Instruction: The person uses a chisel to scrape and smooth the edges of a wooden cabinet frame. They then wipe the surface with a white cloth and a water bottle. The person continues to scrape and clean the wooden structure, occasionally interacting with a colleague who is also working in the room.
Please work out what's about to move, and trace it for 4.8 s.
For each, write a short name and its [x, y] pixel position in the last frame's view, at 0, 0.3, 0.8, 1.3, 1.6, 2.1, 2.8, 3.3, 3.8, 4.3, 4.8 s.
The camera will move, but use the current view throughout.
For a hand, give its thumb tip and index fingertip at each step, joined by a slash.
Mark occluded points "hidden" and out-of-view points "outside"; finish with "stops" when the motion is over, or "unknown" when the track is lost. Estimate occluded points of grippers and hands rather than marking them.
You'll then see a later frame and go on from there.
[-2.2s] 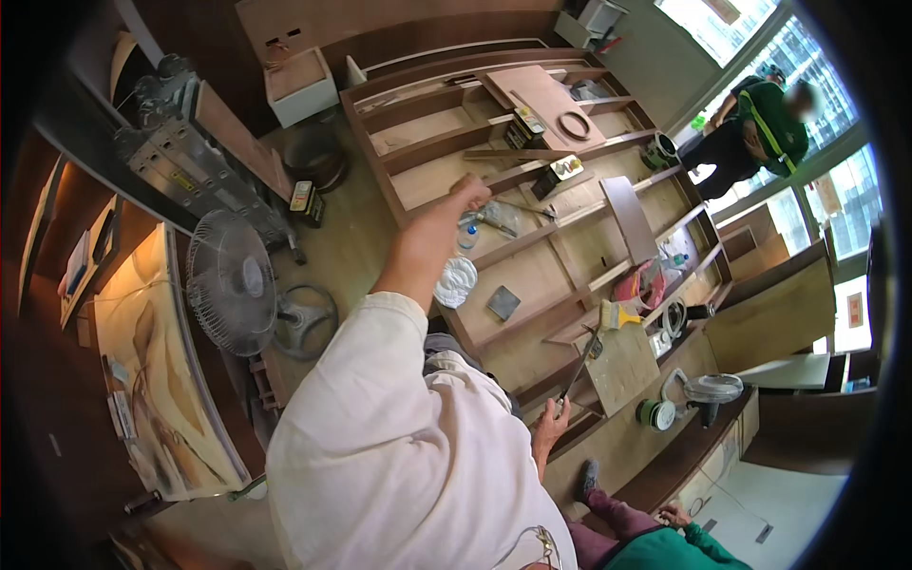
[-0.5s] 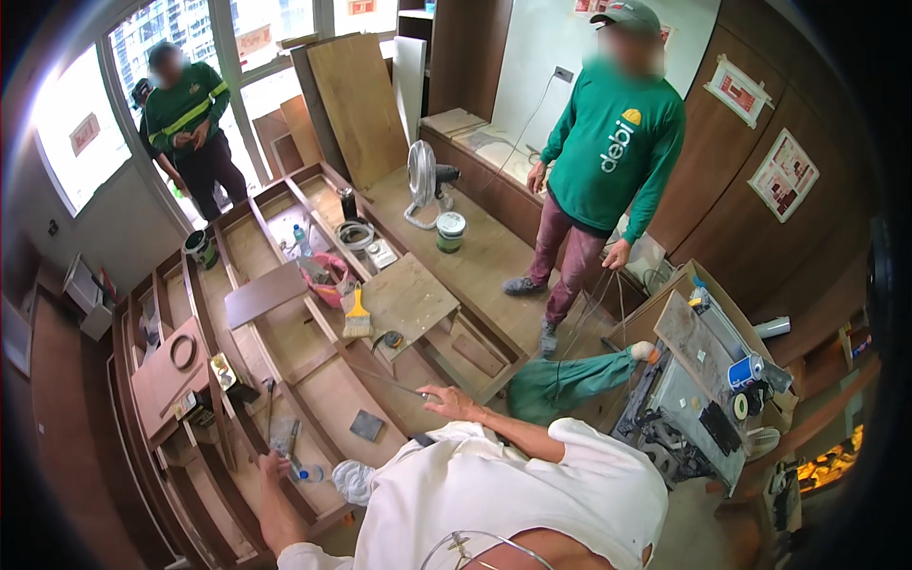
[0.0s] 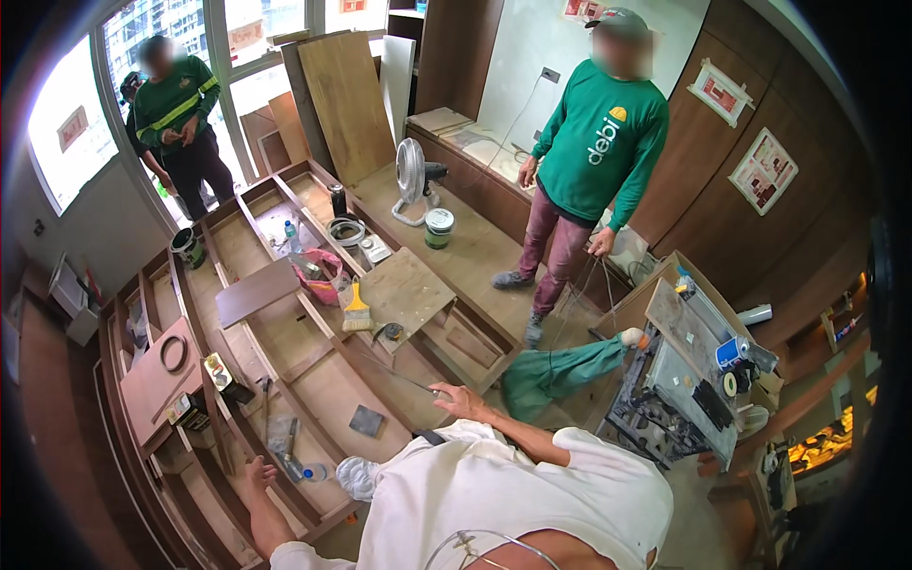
metal file with pale handle: [422, 388] [416, 394] [410, 393] [408, 394] [408, 397] [408, 406] [374, 480] [298, 559] [419, 455] [339, 272] [424, 366]
left hand: [259, 455]/[265, 462] [264, 452]/[270, 458] [265, 459]/[263, 459] [269, 449]/[275, 454] [270, 449]/[276, 454] [284, 461]/[291, 466] [371, 513]/[362, 525] [418, 521]/[409, 532] [413, 512]/[398, 519] [425, 465]/[402, 472] [433, 464]/[416, 469]
right hand: [436, 405]/[432, 388] [430, 411]/[426, 393] [420, 410]/[417, 391] [420, 410]/[416, 392] [419, 413]/[415, 394] [421, 420]/[417, 403] [393, 476]/[379, 471] [312, 561]/[310, 559] [427, 454]/[428, 454] [335, 283]/[335, 287] [441, 378]/[428, 372]

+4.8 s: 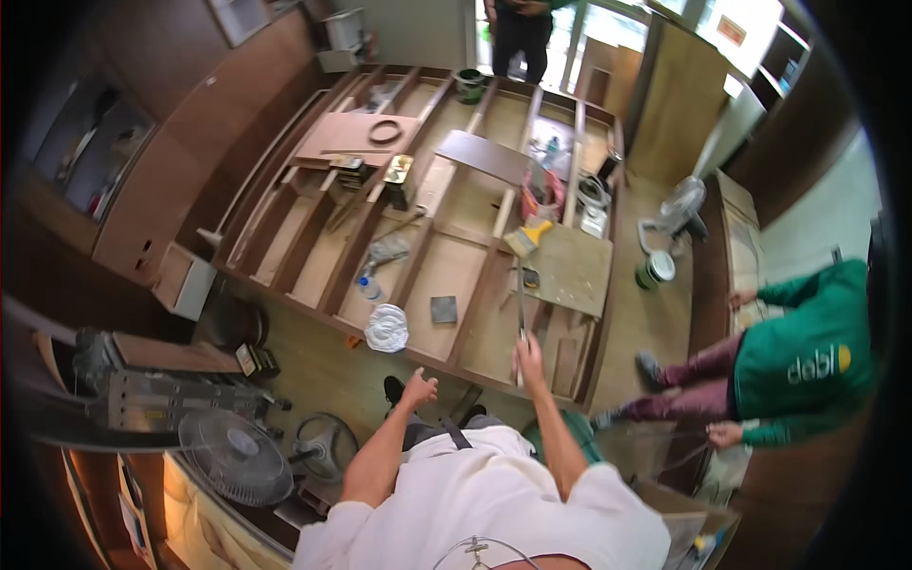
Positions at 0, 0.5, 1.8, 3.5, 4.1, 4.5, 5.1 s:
metal file with pale handle: [522, 321] [525, 381] [470, 383] [489, 386] [502, 386] [507, 400] [519, 403]
left hand: [434, 378]/[425, 366] [458, 371]/[455, 364] [470, 390]/[474, 393] [471, 394]/[485, 379] [482, 399]/[493, 382] [487, 408]/[499, 392] [499, 411]/[510, 394]
right hand: [517, 342]/[518, 328] [522, 388]/[519, 394] [465, 398]/[472, 391] [495, 401]/[493, 388] [508, 401]/[506, 389] [518, 413]/[513, 400] [526, 420]/[523, 409]

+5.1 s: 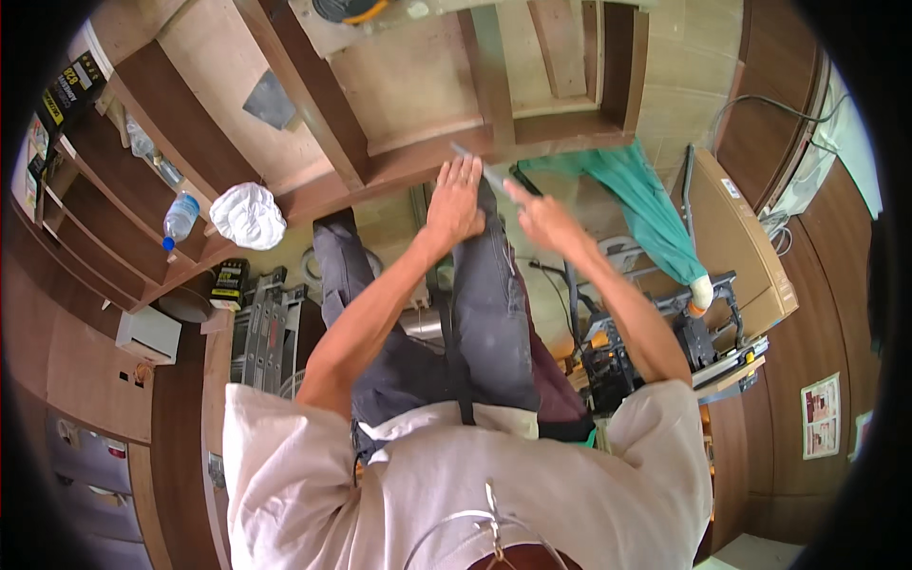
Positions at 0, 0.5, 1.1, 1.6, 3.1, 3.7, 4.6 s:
metal file with pale handle: [497, 180] [507, 178] [475, 175] [442, 184] [470, 179] [462, 176] [445, 179]
left hand: [473, 208]/[473, 161] [477, 205]/[480, 157] [375, 222]/[370, 192] [366, 231]/[361, 206] [414, 236]/[411, 220] [444, 240]/[438, 229] [413, 238]/[413, 230]
right hand: [525, 215]/[509, 185] [531, 207]/[520, 174] [479, 208]/[475, 178] [439, 223]/[437, 192] [483, 208]/[481, 185] [485, 201]/[481, 181] [435, 215]/[439, 188]

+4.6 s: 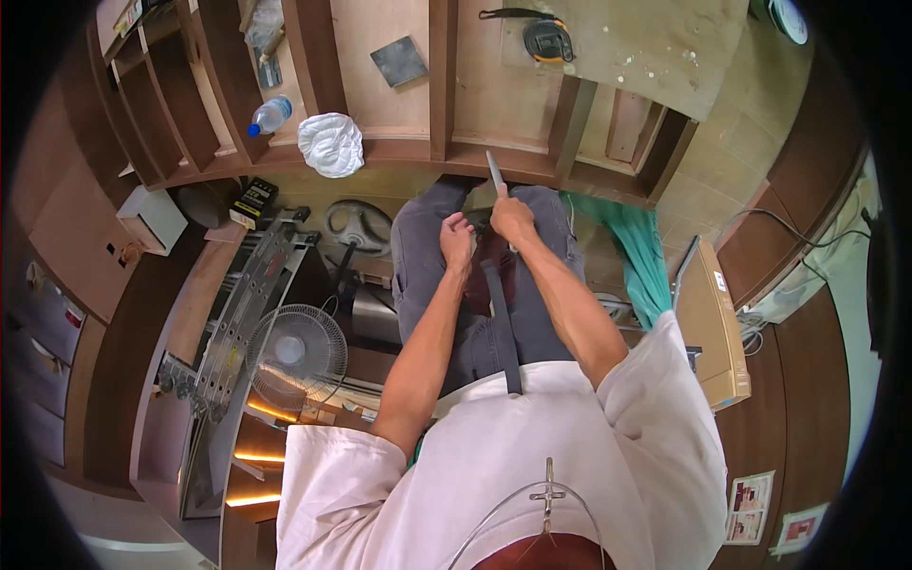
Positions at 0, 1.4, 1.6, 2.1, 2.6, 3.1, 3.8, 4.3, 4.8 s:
metal file with pale handle: [499, 184] [524, 191] [559, 199] [424, 149] [379, 85] [401, 83] stops
gray square sanding block: [399, 61] [399, 61] [399, 61] [399, 61] [410, 56] [499, 172] [487, 169] [482, 172] [469, 163]
left hand: [460, 218]/[462, 212] [472, 190]/[478, 165] [465, 188]/[472, 163] [435, 145]/[444, 136] [381, 79]/[386, 74] [393, 117]/[391, 107] [410, 134]/[407, 125] stops
right hand: [489, 206]/[498, 187] [521, 220]/[532, 197] [550, 226]/[560, 202] [436, 187]/[435, 158] [393, 73]/[406, 37] [504, 197]/[489, 153] [475, 194]/[475, 156] [469, 198]/[470, 161] [461, 186]/[465, 150]

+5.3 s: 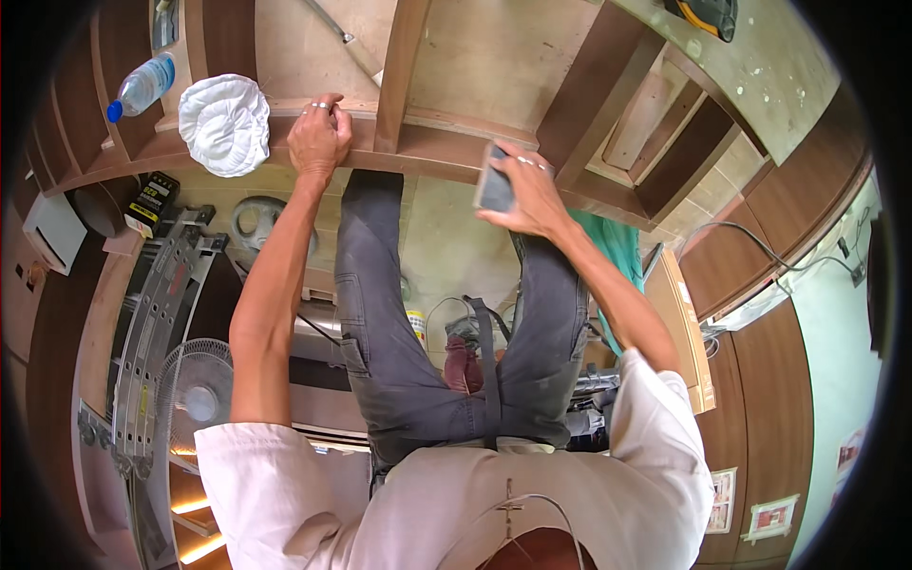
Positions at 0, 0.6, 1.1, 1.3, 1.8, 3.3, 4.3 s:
gray square sanding block: [507, 180] [448, 161] [496, 174] [508, 186] [466, 162] [468, 176] [510, 182]
right hand: [475, 209]/[487, 158] [433, 196]/[442, 144] [474, 207]/[486, 158] [480, 218]/[492, 166] [439, 193]/[454, 141] [443, 209]/[457, 157] [483, 214]/[497, 165]

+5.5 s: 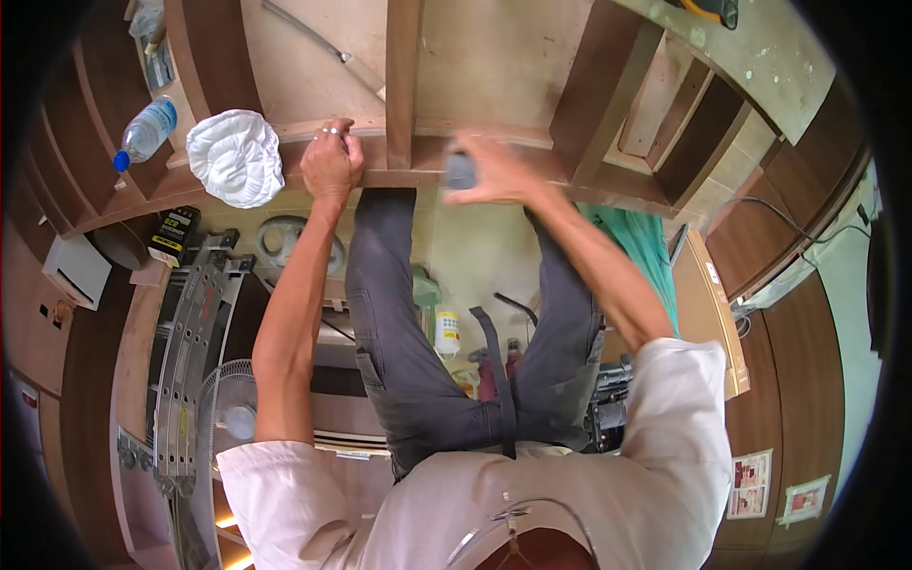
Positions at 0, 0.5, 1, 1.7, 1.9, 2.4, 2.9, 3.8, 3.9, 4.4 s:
gray square sanding block: [473, 167] [463, 175] [520, 153] [507, 66] [515, 68] stops
white cloth: [235, 158] [235, 158] [235, 158] [235, 158] [235, 158] [249, 151] [245, 204] [396, 237] [420, 235] [495, 235]
clear bottle with blue cap: [147, 133] [147, 133] [147, 133] [147, 133] [147, 133] [147, 133] [147, 133] [155, 169] [211, 181] [350, 209]
left hand: [348, 132]/[350, 120] [348, 133]/[351, 122] [357, 151]/[360, 135] [456, 211]/[467, 188] [364, 214]/[361, 193] [229, 157]/[210, 155] [186, 183]/[192, 168] [184, 164]/[135, 149] [238, 200]/[198, 148] [369, 236]/[380, 161]
right hand: [453, 204]/[454, 149] [443, 212]/[446, 161] [496, 180]/[525, 133] [502, 61]/[534, 27] [517, 131]/[528, 109] [290, 161]/[286, 133] [244, 165]/[245, 164] [436, 193]/[391, 191] [470, 192]/[421, 187] [538, 195]/[475, 182]

